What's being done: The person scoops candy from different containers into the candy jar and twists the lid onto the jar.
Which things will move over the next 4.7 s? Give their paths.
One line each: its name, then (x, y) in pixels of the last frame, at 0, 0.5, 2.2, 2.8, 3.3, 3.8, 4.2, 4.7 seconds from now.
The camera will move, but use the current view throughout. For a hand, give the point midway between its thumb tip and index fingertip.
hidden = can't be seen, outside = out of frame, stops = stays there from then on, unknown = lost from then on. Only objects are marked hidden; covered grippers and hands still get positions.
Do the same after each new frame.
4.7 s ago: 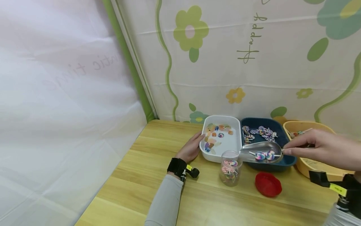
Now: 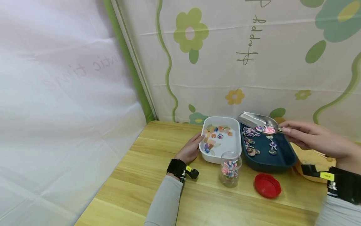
metal scoop: (261, 124) (259, 143) hidden hidden hidden (322, 147) (317, 143) (315, 143)
right hand: (285, 132) (288, 146) unknown

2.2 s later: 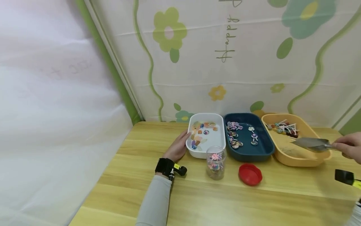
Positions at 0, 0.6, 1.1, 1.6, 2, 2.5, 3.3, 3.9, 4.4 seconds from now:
metal scoop: hidden hidden hidden (296, 136) (291, 132) (290, 133) (283, 113) (265, 125) (243, 152)

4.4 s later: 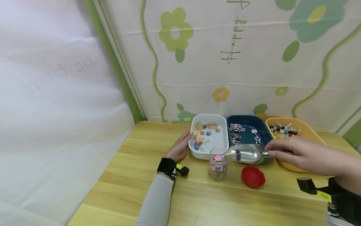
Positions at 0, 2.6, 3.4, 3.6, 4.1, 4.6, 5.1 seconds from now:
metal scoop: (247, 153) (287, 133) (282, 132) (282, 129) (283, 119) (258, 144) (251, 155)
right hand: (270, 154) (302, 146) (290, 149) (292, 145) (304, 133) (287, 152) (271, 157)

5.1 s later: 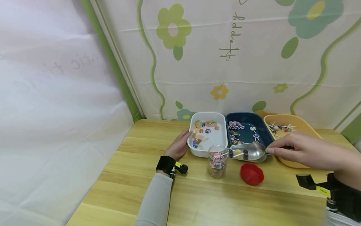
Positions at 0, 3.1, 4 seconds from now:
metal scoop: (249, 152) (302, 135) (287, 121)
right hand: (269, 154) (309, 148) (311, 135)

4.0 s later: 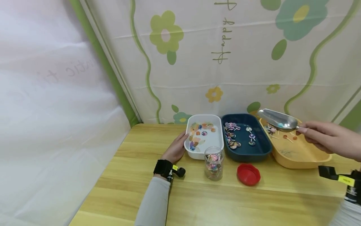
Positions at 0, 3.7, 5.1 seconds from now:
metal scoop: (280, 120) hidden (240, 150)

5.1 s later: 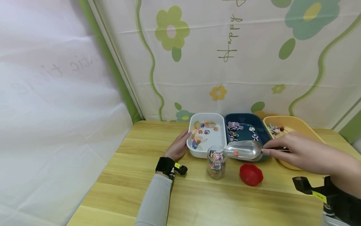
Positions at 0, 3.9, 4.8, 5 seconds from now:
metal scoop: (244, 150) (287, 132) (289, 114) (286, 109)
right hand: (264, 154) (296, 145) (299, 129) (300, 125)

